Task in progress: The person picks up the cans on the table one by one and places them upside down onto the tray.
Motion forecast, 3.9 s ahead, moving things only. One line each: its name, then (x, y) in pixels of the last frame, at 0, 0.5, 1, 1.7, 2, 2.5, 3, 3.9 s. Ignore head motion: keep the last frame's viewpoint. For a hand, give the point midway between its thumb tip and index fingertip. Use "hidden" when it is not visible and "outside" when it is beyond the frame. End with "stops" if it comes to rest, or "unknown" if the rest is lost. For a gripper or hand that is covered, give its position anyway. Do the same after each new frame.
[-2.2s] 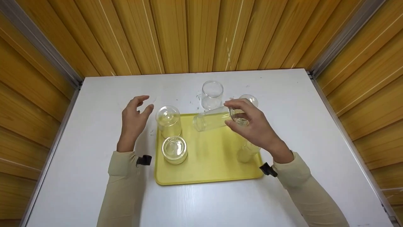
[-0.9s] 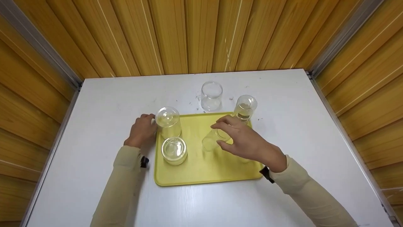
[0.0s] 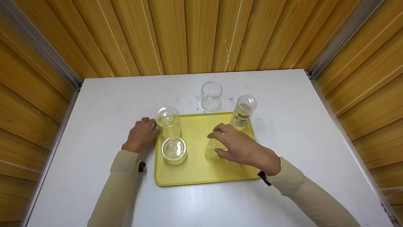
right hand: (216, 146) (216, 149) (214, 151) (213, 150) (211, 147) (210, 130) (208, 114) (204, 95)

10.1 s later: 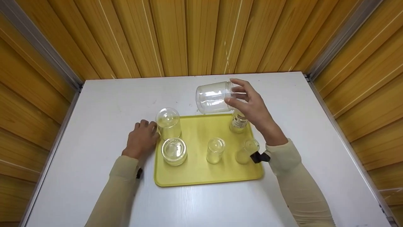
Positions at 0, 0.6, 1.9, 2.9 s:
wide clear jar: (215, 98) (220, 103) (222, 105) (219, 107)
left hand: (159, 131) (159, 130) (153, 103) (191, 100)
right hand: (232, 91) (239, 97) (240, 100) (237, 101)

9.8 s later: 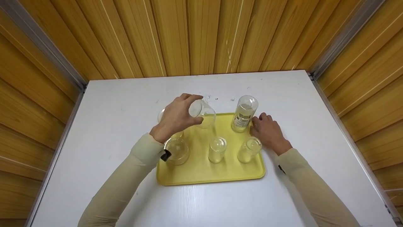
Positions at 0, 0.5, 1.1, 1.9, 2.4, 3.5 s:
wide clear jar: (202, 113) (203, 116) (205, 118) (208, 121) (210, 123) (211, 123)
left hand: (205, 110) (207, 112) (213, 116) (220, 120) (221, 121) (222, 123)

